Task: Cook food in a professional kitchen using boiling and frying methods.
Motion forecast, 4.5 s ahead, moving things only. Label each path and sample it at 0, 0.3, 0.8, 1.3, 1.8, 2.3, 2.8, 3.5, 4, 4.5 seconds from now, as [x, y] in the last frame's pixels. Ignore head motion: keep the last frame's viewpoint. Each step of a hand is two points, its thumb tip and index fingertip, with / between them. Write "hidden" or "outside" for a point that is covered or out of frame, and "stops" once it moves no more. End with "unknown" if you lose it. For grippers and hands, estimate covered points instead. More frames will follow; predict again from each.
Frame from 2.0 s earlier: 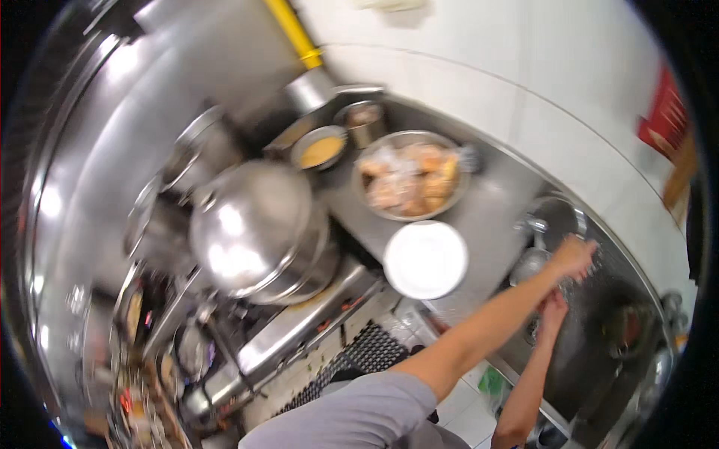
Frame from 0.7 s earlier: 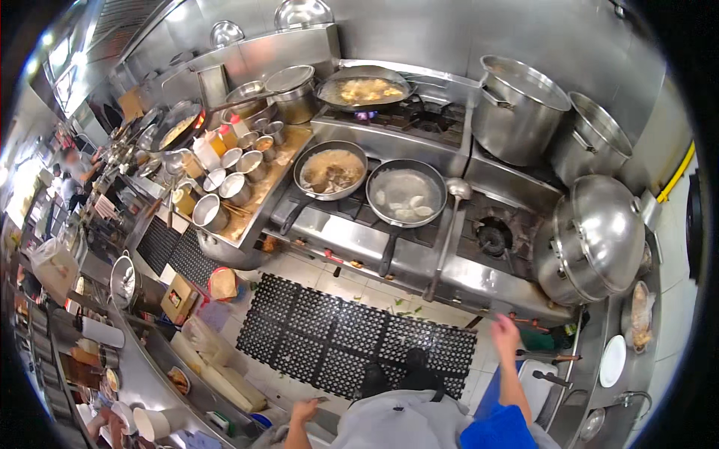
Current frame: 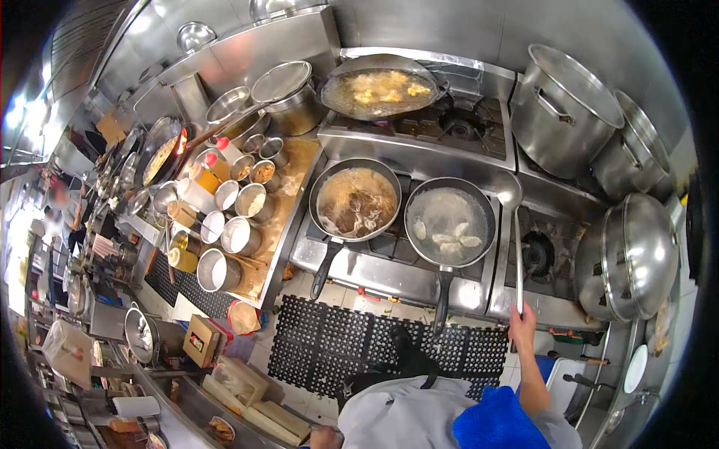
long steel ladle: [518, 249] [441, 218] [394, 225] [398, 232] [397, 234] [408, 221] [391, 246] [417, 219] [386, 235] [401, 243]
left hand: [333, 431]/[331, 430] [312, 312]/[317, 314] [340, 284]/[344, 282] [340, 286]/[345, 282] [338, 286]/[343, 284] [337, 287]/[342, 284] stops
right hand: [515, 308]/[518, 299] [461, 308]/[465, 291] [411, 272]/[415, 250] [452, 295]/[446, 266] [438, 292]/[437, 265] [426, 279]/[435, 259] [413, 288]/[415, 288] [432, 289]/[439, 268] [396, 281]/[396, 280] [424, 294]/[422, 291]

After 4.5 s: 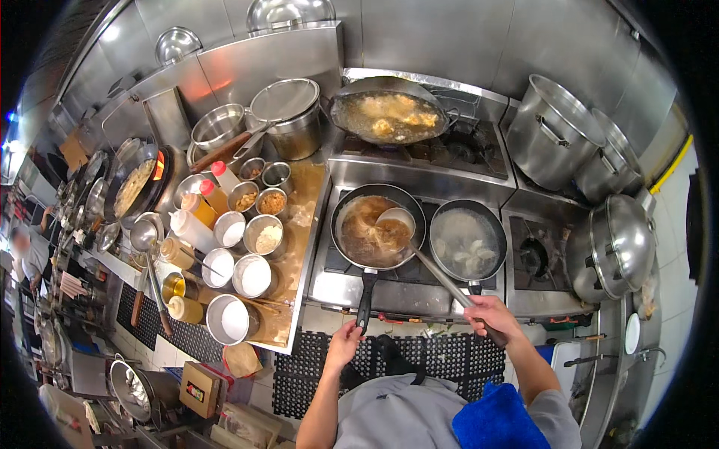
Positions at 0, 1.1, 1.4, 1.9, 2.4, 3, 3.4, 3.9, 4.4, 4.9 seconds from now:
long steel ladle: [434, 269] [418, 244] [431, 245] [433, 268] [428, 253] [411, 261] [434, 253] [426, 259] [440, 221] [499, 244]
left hand: [358, 328]/[359, 323] [357, 330]/[358, 324] [358, 330]/[358, 323] [357, 330]/[357, 324] [358, 329]/[359, 322] [359, 329]/[359, 322] [359, 329]/[359, 322] [318, 323]/[315, 319] [290, 332]/[287, 327] [279, 315]/[272, 319]
right hand: [467, 311]/[462, 310] [453, 293]/[452, 269] [461, 295]/[463, 273] [471, 302]/[470, 305] [463, 289]/[463, 292] [451, 303]/[445, 279] [472, 302]/[469, 275] [469, 308]/[464, 284] [480, 305]/[481, 275] [498, 316]/[502, 297]

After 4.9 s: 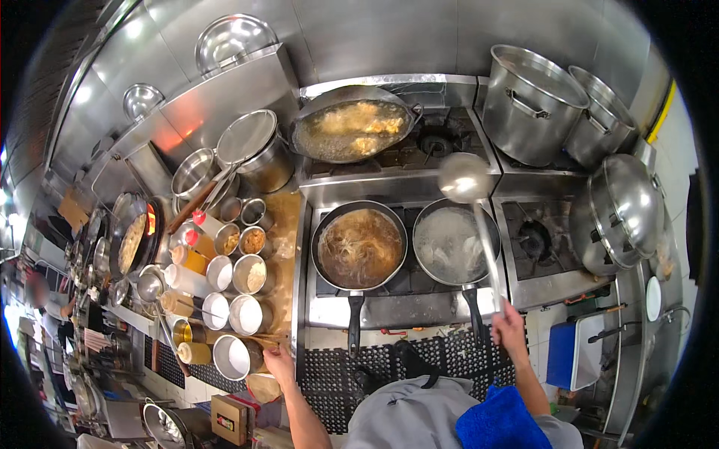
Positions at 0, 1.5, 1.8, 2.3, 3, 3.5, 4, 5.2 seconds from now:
long steel ladle: [485, 241] [506, 239] stops
long wooden chopstick: [259, 335] [259, 335] [280, 341] [375, 313] [399, 224] [399, 245] [389, 220] [399, 216]
long wooden chopstick: [259, 340] [259, 340] [279, 344] [309, 370] [324, 289] [345, 276] [344, 255] [336, 279]
left hand: [280, 344]/[275, 348] [293, 376]/[297, 379] [296, 357]/[302, 359] [314, 378]/[316, 368] [310, 296]/[317, 292] [332, 288]/[333, 289] [342, 275]/[342, 276] [322, 290]/[322, 295]
right hand: [495, 317]/[497, 296] [285, 343]/[282, 336] [307, 348]/[307, 346] [407, 330]/[396, 322] [434, 227]/[424, 224] [430, 242]/[420, 240] [405, 207]/[401, 198] [431, 216]/[422, 212]

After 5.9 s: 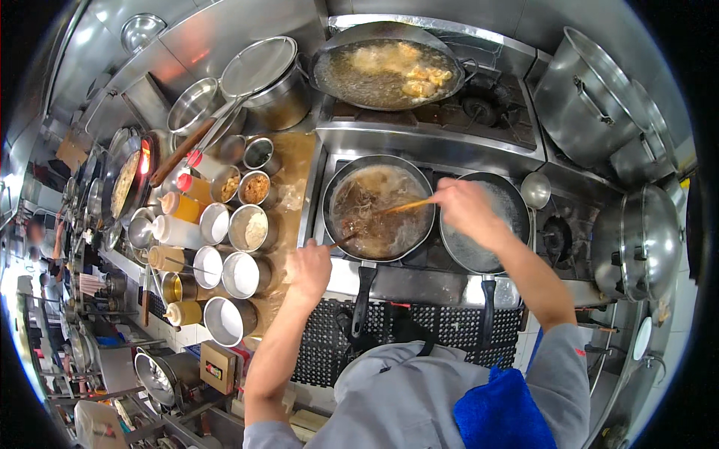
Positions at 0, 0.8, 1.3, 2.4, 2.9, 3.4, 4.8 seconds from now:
long wooden chopstick: [404, 208] [406, 212] [406, 211] [413, 186] [417, 221] [415, 197] [413, 207]
long wooden chopstick: [339, 244] [352, 252] [353, 236] [342, 239] [353, 238] [336, 230] [366, 208]
left hand: [323, 254]/[321, 259] [333, 263]/[339, 261] [334, 245]/[338, 245] [315, 257]/[326, 251] [338, 245]/[337, 249] [320, 247]/[321, 251] [350, 224]/[350, 226]
right hand: [446, 207]/[437, 204] [437, 206]/[430, 208] [437, 209]/[434, 210] [443, 195]/[436, 193] [454, 220]/[445, 216] [453, 204]/[440, 199] [444, 218]/[437, 211]

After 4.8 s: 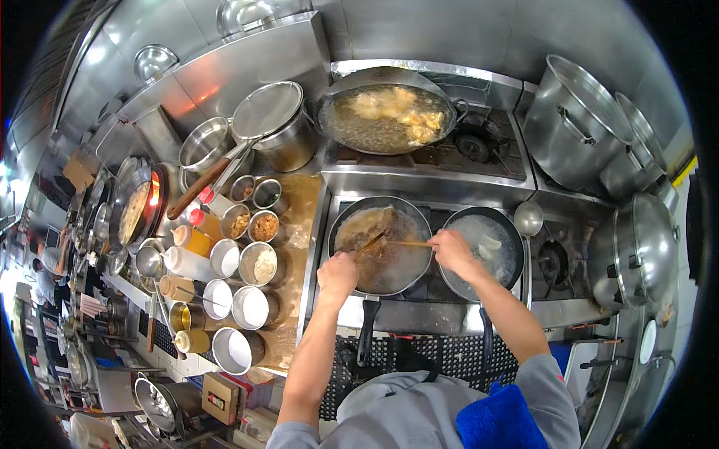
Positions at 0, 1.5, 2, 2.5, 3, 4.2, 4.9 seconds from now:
long wooden chopstick: [410, 244] [434, 279] [433, 260] [422, 285] [408, 279] [423, 268] [399, 268]
long wooden chopstick: [366, 246] [351, 253] [338, 271] [334, 244] [335, 280] [340, 265] [363, 274]
left hand: [352, 261]/[352, 263] [334, 270]/[341, 267] [315, 279]/[319, 280] [321, 256]/[319, 260] [315, 282]/[313, 285] [321, 274]/[321, 277] [347, 281]/[345, 283]
right hand: [439, 251]/[433, 245] [461, 296]/[454, 290] [459, 270]/[454, 267] [449, 294]/[441, 290] [432, 280]/[428, 277] [452, 274]/[446, 270] [439, 270]/[434, 269]

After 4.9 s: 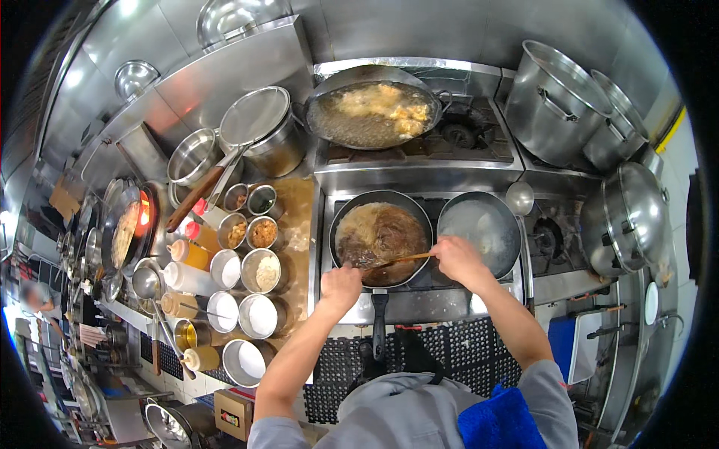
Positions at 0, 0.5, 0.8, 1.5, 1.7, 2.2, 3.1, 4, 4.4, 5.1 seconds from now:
long steel ladle: [526, 246] [526, 246] [526, 246] [526, 246] [526, 246] [526, 246] [452, 250] [430, 256] [423, 254] [423, 277]
long wooden chopstick: [404, 258] [448, 256] [432, 291] [335, 358] [302, 343] [281, 336] stops
long wooden chopstick: [368, 269] [345, 271] [350, 295] [333, 361] [300, 345] [280, 339] stops
left hand: [355, 277]/[353, 279] [319, 299]/[322, 289] [338, 326]/[337, 320] [332, 359]/[336, 354] [332, 368]/[339, 363] [363, 374]/[366, 370] [377, 335]/[375, 332] [391, 326]/[389, 326] [391, 325]/[389, 324] [397, 318]/[393, 317]
right hand: [445, 256]/[439, 256] [485, 273]/[480, 265] [449, 319]/[449, 310] [360, 366]/[351, 359] [328, 352]/[318, 342] [520, 286]/[525, 277] [490, 317]/[493, 289] [458, 318]/[458, 289] [452, 312]/[451, 285] [471, 326]/[455, 305]

